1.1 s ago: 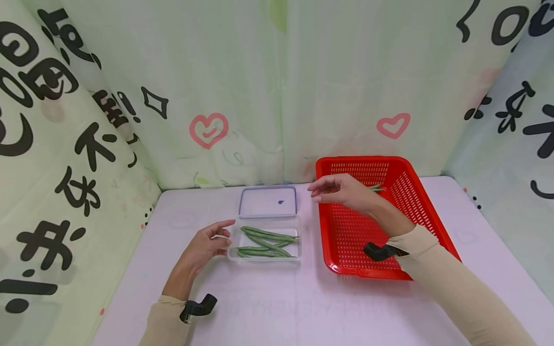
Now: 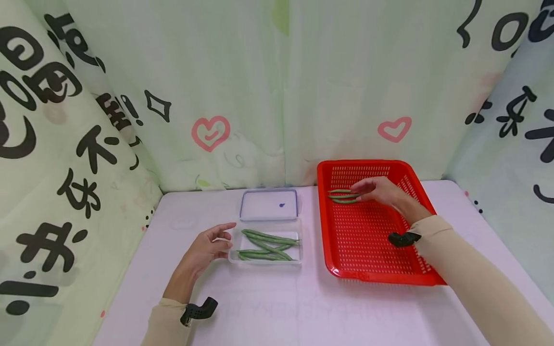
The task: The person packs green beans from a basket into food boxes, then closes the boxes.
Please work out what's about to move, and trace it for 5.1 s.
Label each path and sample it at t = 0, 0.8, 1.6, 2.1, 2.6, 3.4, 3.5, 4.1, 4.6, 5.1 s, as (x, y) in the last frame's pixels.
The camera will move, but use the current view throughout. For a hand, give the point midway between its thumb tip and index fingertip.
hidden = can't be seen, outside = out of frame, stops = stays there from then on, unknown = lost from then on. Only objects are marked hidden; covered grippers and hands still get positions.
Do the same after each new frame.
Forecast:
curved green bean: (348, 202) (349, 202) (352, 203) (351, 202) (349, 200) (341, 199) (338, 200) (309, 209) (278, 219) (264, 224)
right hand: (359, 194) (365, 197) (367, 205) (365, 205) (363, 203) (358, 204) (356, 206) (327, 213) (298, 222) (282, 226)

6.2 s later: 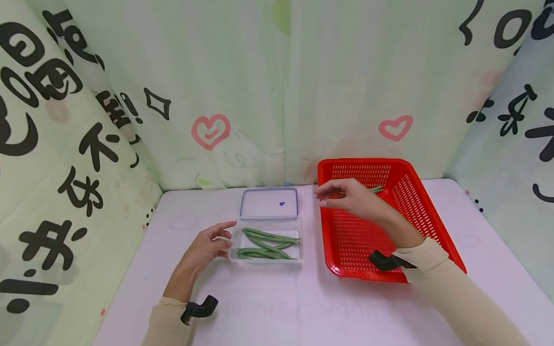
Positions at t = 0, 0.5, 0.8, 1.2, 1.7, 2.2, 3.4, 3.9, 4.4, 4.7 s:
straight green bean: (351, 192) (351, 192) (351, 192) (351, 192) (356, 198) (356, 199) (354, 190) (349, 191) (338, 197) (327, 200)
right hand: (325, 199) (349, 186) (359, 186) (363, 191) (367, 197) (367, 198) (370, 195) (366, 196) (356, 202) (345, 205)

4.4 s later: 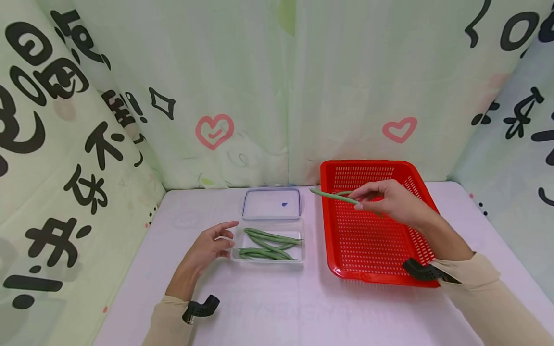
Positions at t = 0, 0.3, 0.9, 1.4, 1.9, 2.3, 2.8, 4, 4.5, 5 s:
straight green bean: (341, 198) (329, 202) (295, 210) (272, 218) (268, 239) hidden hidden hidden hidden hidden
long thin green bean: (345, 193) (345, 193) (345, 193) (345, 193) (345, 193) (345, 193) (345, 193) (362, 198) stops
right hand: (359, 204) (348, 207) (318, 213) (294, 219) (292, 213) (319, 201) (347, 187) (367, 191) (370, 196) (371, 197)

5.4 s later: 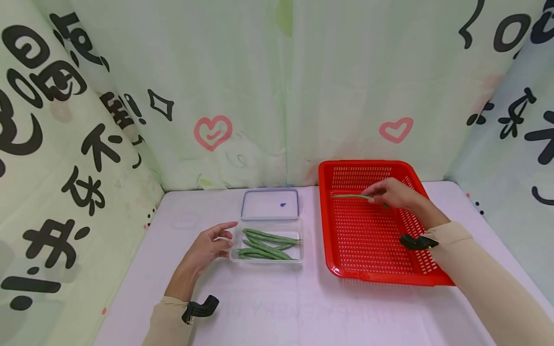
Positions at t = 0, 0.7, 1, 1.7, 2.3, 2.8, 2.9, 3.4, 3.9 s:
long thin green bean: (362, 196) (362, 193) (362, 193) (354, 191) (329, 196) (300, 202) (294, 204) (274, 218) (269, 244)
right hand: (371, 197) (371, 196) (373, 196) (366, 194) (342, 199) (314, 204) (309, 206) (287, 218) (287, 216)

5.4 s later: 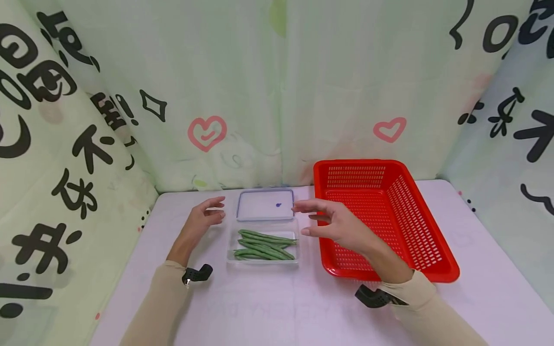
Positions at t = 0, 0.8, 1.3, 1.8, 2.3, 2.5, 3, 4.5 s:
clear box lid with blue rim: (266, 205) (266, 205) (266, 205) (263, 206) (258, 203) (256, 200) (250, 194) (264, 197)
left hand: (233, 205) (241, 203) (242, 203) (241, 207) (237, 199) (234, 196) (227, 189) (231, 197)
right hand: (305, 217) (321, 202) (325, 197) (322, 207) (318, 209) (317, 210) (319, 209) (313, 197)

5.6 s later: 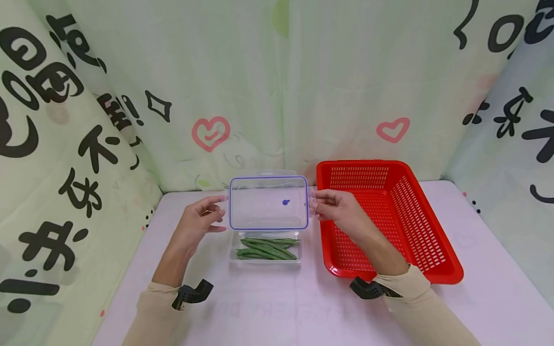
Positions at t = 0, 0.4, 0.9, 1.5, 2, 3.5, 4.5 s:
clear box lid with blue rim: (269, 203) (271, 199) (266, 196) (269, 206) (264, 213) (266, 237) (266, 238)
left hand: (235, 204) (235, 202) (232, 201) (235, 204) (232, 212) (240, 229) (243, 235)
right hand: (316, 199) (320, 197) (317, 192) (315, 194) (309, 207) (302, 235) (306, 234)

